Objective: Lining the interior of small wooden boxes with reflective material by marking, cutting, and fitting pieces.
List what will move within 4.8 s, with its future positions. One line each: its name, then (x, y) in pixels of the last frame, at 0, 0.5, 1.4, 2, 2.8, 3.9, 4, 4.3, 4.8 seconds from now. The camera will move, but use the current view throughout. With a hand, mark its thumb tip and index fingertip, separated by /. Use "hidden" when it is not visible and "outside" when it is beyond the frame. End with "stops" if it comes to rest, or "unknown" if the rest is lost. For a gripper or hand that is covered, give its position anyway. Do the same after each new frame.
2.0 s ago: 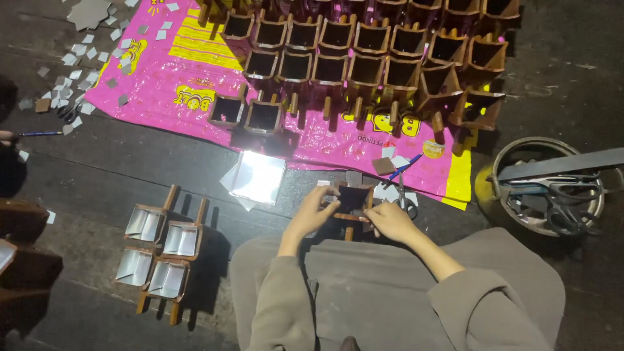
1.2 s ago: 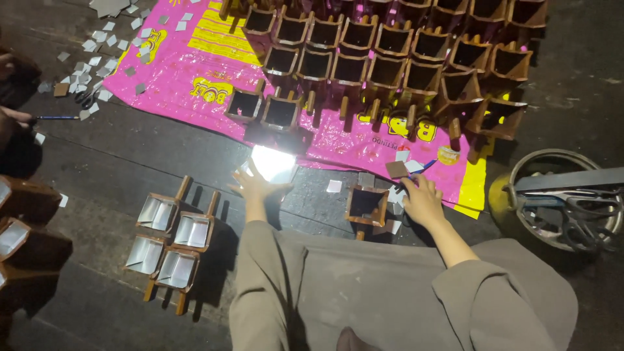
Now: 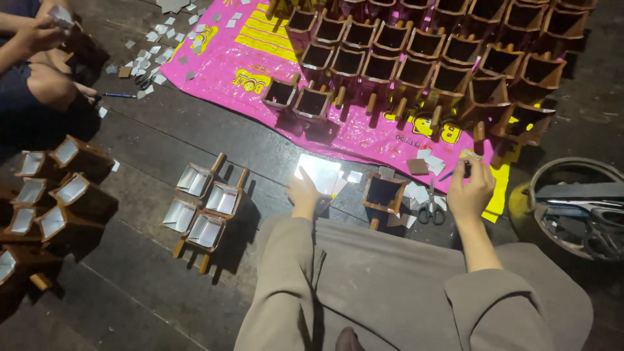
blue pen: (467, 169) (440, 175) (449, 167) (426, 183) (471, 178) (430, 210) stops
square reflective sheet: hidden (320, 175) (394, 198) (390, 216) (385, 218) stops
left hand: (328, 196)/(298, 166) (308, 186)/(296, 163) (368, 207)/(367, 194) (370, 209)/(358, 220) (367, 205)/(365, 192) stops
right hand: (459, 161)/(461, 161) (433, 183)/(439, 184) (445, 175)/(432, 180) (420, 201)/(420, 193) (461, 176)/(450, 175) (413, 204)/(413, 201) stops

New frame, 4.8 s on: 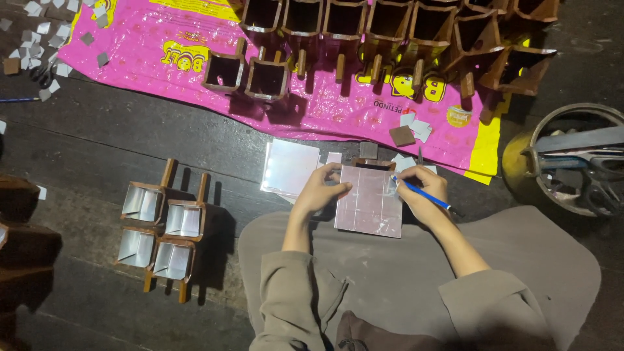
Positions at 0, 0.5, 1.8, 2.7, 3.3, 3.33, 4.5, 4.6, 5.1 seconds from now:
blue pen: (424, 194) (440, 190) (392, 186) (392, 187) (394, 182) (394, 182) (402, 195) stops
right hand: (399, 183)/(399, 180) (411, 174)/(411, 171) (373, 182)/(372, 179) (373, 182)/(374, 179) (374, 174)/(372, 172) (375, 174)/(374, 172) (380, 184)/(381, 185) stops

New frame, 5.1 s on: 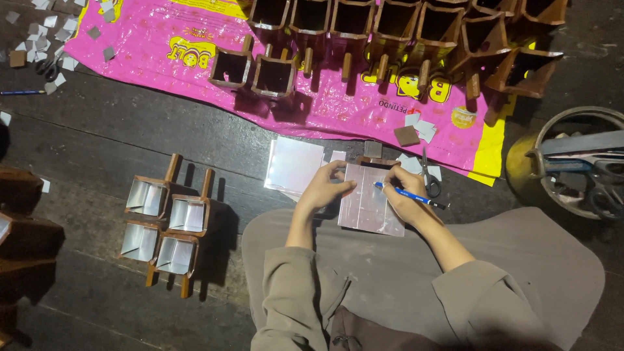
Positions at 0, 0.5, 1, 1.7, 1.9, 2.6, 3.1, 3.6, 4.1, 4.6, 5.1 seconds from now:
small wooden box with handle: (376, 162) (376, 162) (376, 162) (376, 162) (376, 162) (367, 185) (362, 179) (363, 179) (363, 149) stops
blue pen: (409, 195) (411, 192) (409, 191) (431, 184) (439, 182) (466, 179) (478, 179) (459, 170) (417, 168) (414, 170) (431, 160)
square reflective sheet: (371, 200) (372, 200) (371, 200) (361, 163) (363, 155) (396, 144) (416, 137) (391, 149) (366, 185) stops
left hand: (355, 187)/(351, 169) (354, 188)/(351, 170) (353, 188)/(350, 170) (333, 164)/(326, 149) (332, 160)/(322, 146) (363, 188)/(347, 150) (342, 175)/(333, 170) (346, 167)/(331, 158) (344, 168)/(339, 153) stops
right hand: (386, 185)/(386, 187) (387, 181)/(388, 183) (387, 181)/(387, 183) (404, 183)/(414, 162) (409, 169)/(408, 163) (446, 148)/(445, 149) (470, 142)/(464, 145) (444, 143)/(437, 143) (391, 153)/(391, 155) (391, 155)/(388, 158) (432, 142)/(416, 136)

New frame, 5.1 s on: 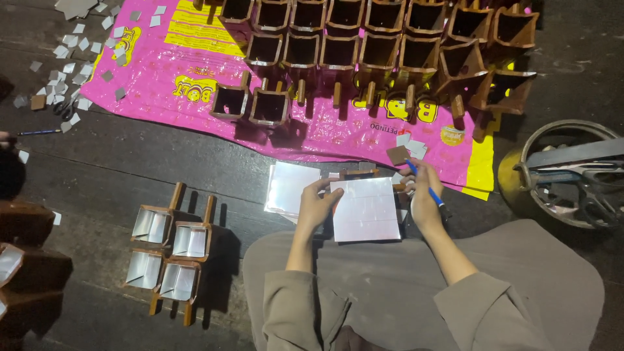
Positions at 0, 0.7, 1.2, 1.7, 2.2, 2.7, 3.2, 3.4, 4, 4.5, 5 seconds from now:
blue pen: (425, 183) (405, 203) (406, 203) (406, 201) (405, 201) (416, 204) (379, 210) stops
right hand: (424, 166)/(409, 161) (384, 189)/(382, 185) (382, 191)/(381, 188) (383, 191)/(381, 188) (382, 192)/(381, 188) (391, 183)/(391, 179) (365, 203)/(362, 195) (364, 202)/(361, 195) (366, 204)/(360, 200) stops

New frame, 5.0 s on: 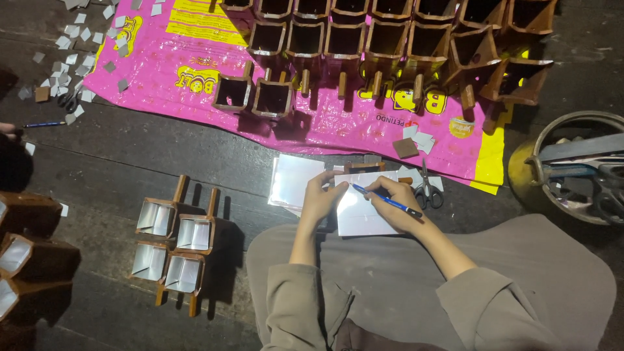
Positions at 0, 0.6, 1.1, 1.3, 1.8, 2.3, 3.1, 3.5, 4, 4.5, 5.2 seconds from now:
small wooden box with handle: (366, 168) (366, 168) (366, 168) (366, 168) (366, 168) (351, 172) (366, 194) (374, 199) (367, 182) stops
blue pen: (387, 200) (385, 197) (385, 197) (386, 196) (411, 213) (439, 194) (485, 168) (482, 170) (432, 179) (420, 188) (441, 183)
square reflective sheet: (369, 204) (369, 203) (370, 203) (369, 204) (370, 203) (384, 190) (412, 166) (411, 172) (382, 210) (382, 222) (378, 222)
left hand: (348, 183)/(341, 173) (347, 183)/(340, 173) (347, 184)/(340, 173) (347, 183)/(339, 173) (349, 184)/(342, 173) (347, 178)/(341, 174) (349, 182)/(339, 177) (358, 207)/(346, 195) (354, 195)/(348, 195) (354, 213)/(348, 203) (353, 207)/(349, 191)
right hand: (372, 195)/(368, 191) (371, 194)/(366, 189) (371, 194)/(366, 188) (371, 193)/(366, 186) (399, 211)/(401, 203) (424, 198)/(426, 178) (464, 150)/(478, 154) (460, 152)/(469, 155) (404, 173)/(415, 169) (392, 184)/(402, 180) (430, 160)/(418, 158)

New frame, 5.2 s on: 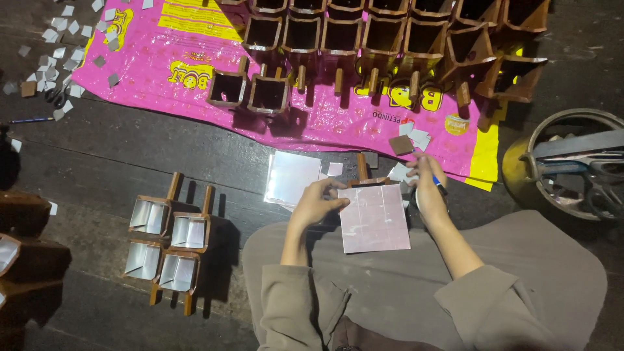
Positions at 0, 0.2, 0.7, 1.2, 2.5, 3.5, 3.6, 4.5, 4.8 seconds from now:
blue pen: (436, 180) (429, 182) (423, 208) (424, 203) (429, 195) (425, 191) (408, 198) (393, 204) (393, 201)
right hand: (425, 157)/(413, 155) (414, 163)/(411, 158) (392, 190)/(390, 184) (392, 197)/(396, 192) (396, 194)/(399, 190) (393, 186)/(399, 180) (382, 193)/(382, 184) (376, 203)/(372, 202) (372, 198)/(368, 194)

